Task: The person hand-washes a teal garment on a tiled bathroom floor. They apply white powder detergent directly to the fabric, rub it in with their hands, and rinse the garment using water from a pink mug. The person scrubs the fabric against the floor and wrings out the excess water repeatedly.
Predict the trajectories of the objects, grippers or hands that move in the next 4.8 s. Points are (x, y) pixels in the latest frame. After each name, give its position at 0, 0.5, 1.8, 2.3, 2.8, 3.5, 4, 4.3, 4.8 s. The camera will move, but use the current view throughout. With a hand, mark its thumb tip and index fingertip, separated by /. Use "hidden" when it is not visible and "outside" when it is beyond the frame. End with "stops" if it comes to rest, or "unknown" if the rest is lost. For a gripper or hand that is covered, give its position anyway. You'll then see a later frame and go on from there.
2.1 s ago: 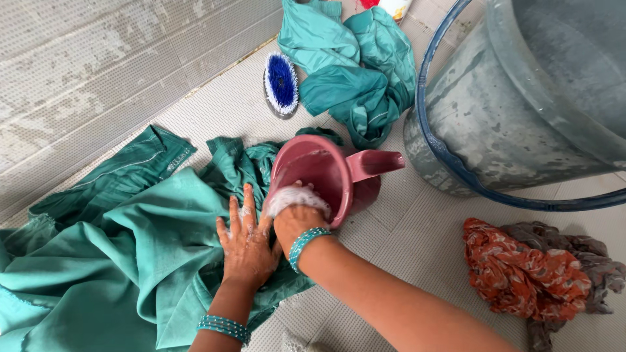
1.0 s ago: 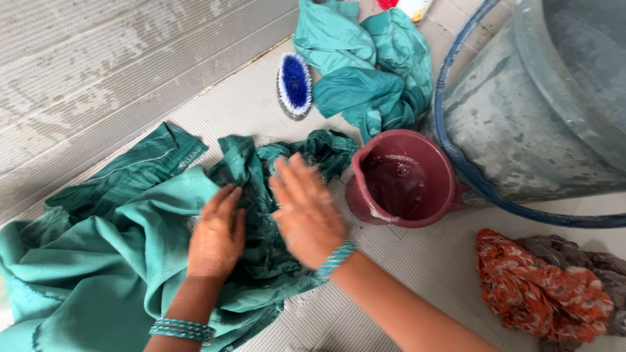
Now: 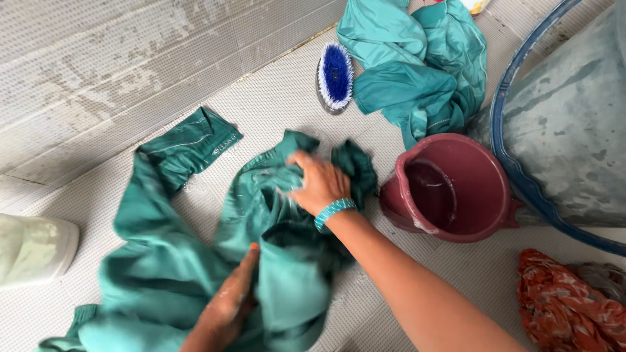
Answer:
teal garment: (220, 259) (250, 257) (215, 266) (207, 268) (207, 261) (207, 261) (207, 271) (208, 269) (196, 267)
left hand: (256, 275)/(261, 254) (245, 188)/(235, 189) (275, 223)/(276, 233) (253, 188)/(251, 197) (251, 173)/(243, 173) (249, 173)/(243, 177) (259, 188)/(255, 187) (259, 205)/(254, 203) (272, 233)/(266, 227)
right hand: (285, 187)/(289, 162) (297, 206)/(300, 176) (280, 224)/(280, 222) (270, 197)/(283, 193) (263, 173)/(267, 166) (264, 175)/(271, 174) (264, 191)/(267, 189) (270, 196)/(273, 190) (271, 231)/(277, 220)

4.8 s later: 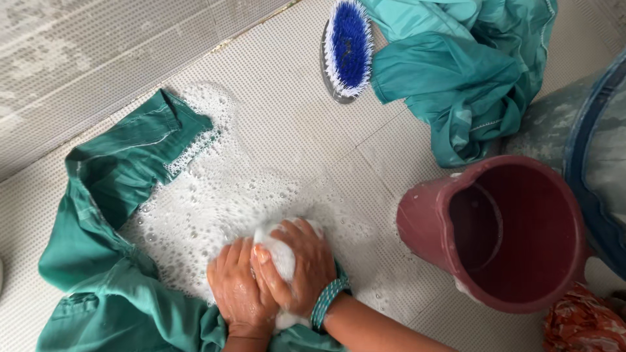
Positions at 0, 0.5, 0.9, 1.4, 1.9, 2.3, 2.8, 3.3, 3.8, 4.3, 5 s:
teal garment: (161, 303) (189, 298) (234, 305) (251, 316) (248, 210) hidden outside (225, 215) (239, 233) (259, 262) (258, 255)
left hand: (264, 253)/(257, 240) (253, 211)/(259, 226) (294, 291)/(259, 200) (321, 253)/(298, 187) unknown
right hand: (262, 257)/(272, 238) (256, 212)/(268, 221) (304, 270)/(327, 214) (338, 190)/(368, 107) (288, 287)/(282, 202) (440, 31)/outside (358, 196)/(395, 87) (320, 279)/(306, 268) (353, 266)/(354, 223) (343, 204)/(347, 185) (342, 198)/(341, 135)

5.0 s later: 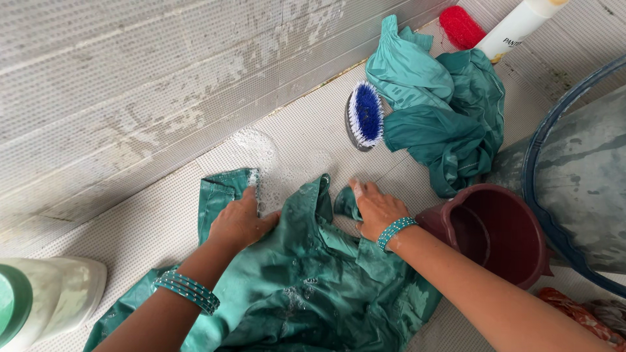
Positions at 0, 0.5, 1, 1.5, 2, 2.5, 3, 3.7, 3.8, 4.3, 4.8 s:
teal garment: (293, 279) (299, 277) (297, 278) (272, 275) (247, 289) stops
green jar lid: (12, 305) (12, 305) (12, 305) (12, 305) outside (22, 302) outside outside outside outside outside
left hand: (281, 214)/(248, 184) (268, 229)/(257, 226) (285, 230)/(274, 224) (210, 206)/(187, 174) (100, 304)/(61, 241) (42, 351)/(24, 261) outside outside/(18, 262) outside/(17, 264) outside outside
right hand: (360, 226)/(356, 178) (370, 204)/(366, 178) (384, 212)/(364, 192) (362, 221)/(357, 214) (216, 240)/(208, 227) (125, 280)/(115, 272) (20, 294)/outside (57, 321)/(54, 299) (51, 326)/(48, 303) (80, 302)/(86, 292) (25, 269)/(19, 259)

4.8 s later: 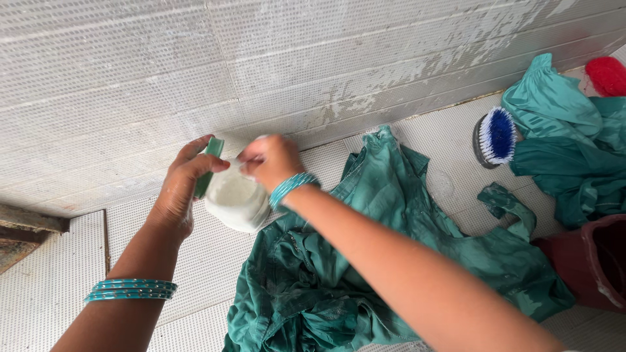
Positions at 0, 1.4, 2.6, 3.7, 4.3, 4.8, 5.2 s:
teal garment: (372, 225) (372, 225) (387, 263) (399, 256) (419, 236) stops
green jar lid: (208, 167) (216, 185) stops
left hand: (221, 167)/(213, 138) (308, 212)/(304, 144) (367, 266)/(360, 221) (379, 257)/(364, 214) (510, 272)/(495, 226) (563, 317)/(569, 248) (599, 315)/(602, 266)
right hand: (240, 167)/(238, 160) (438, 209)/(439, 209) (428, 225)/(451, 233) (434, 276)/(442, 279) (594, 191)/(590, 208) outside/(624, 208) (624, 192)/(621, 206)

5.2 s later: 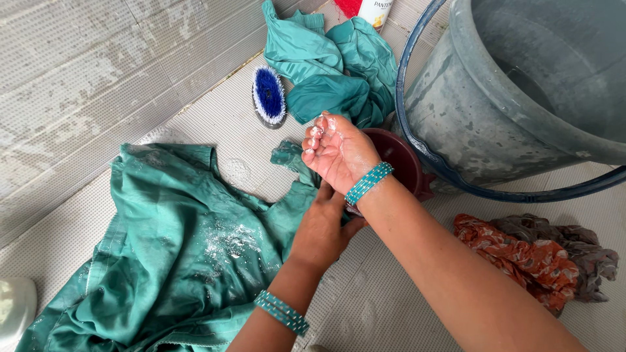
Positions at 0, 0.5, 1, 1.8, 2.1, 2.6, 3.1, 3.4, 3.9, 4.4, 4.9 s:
pink plastic mug: (396, 164) (351, 192) (331, 157) (199, 323) (198, 324) (186, 348) outside outside (181, 351) (281, 266) (378, 226)
left hand: (365, 225)/(352, 183) (358, 212)/(350, 187) (315, 197)/(299, 172) outside outside outside outside outside outside (237, 334)/(227, 309) (366, 269)/(358, 245)
right hand: (324, 117)/(328, 130) (337, 109)/(341, 118) (380, 45)/(381, 58) (209, 233)/(208, 245) (211, 238)/(208, 247) (209, 265)/(202, 257) (213, 267)/(214, 268) (208, 263)/(209, 267) (196, 256)/(198, 270) (218, 198)/(218, 205) (321, 164)/(334, 170)

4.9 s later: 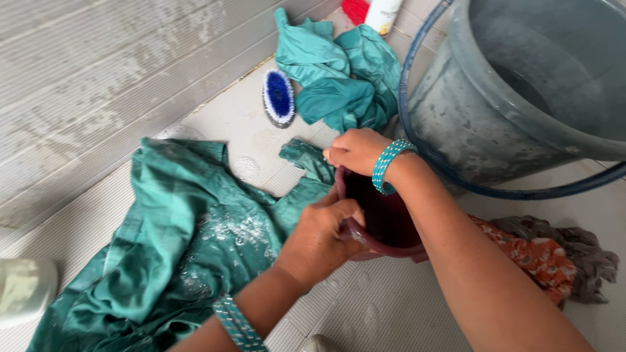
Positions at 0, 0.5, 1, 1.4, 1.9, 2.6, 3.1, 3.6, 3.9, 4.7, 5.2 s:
teal garment: (196, 244) (196, 244) (196, 244) (177, 258) (166, 251) (164, 241) (163, 249) (165, 248) (161, 245) (165, 242) (169, 242)
pink plastic mug: (381, 215) (404, 228) (419, 223) stops
left hand: (368, 247)/(361, 224) (391, 260)/(388, 228) (256, 263)/(221, 207) (228, 319)/(164, 255) (228, 319)/(164, 253) stops
right hand: (327, 154)/(339, 162) (364, 173)/(374, 176) (276, 192)/(276, 179) (223, 297)/(211, 245) (193, 277)/(190, 227) (196, 301)/(174, 266) (192, 271)/(181, 235) (187, 233)/(185, 196) (213, 280)/(199, 240) (205, 214)/(203, 175) (216, 266)/(202, 231)

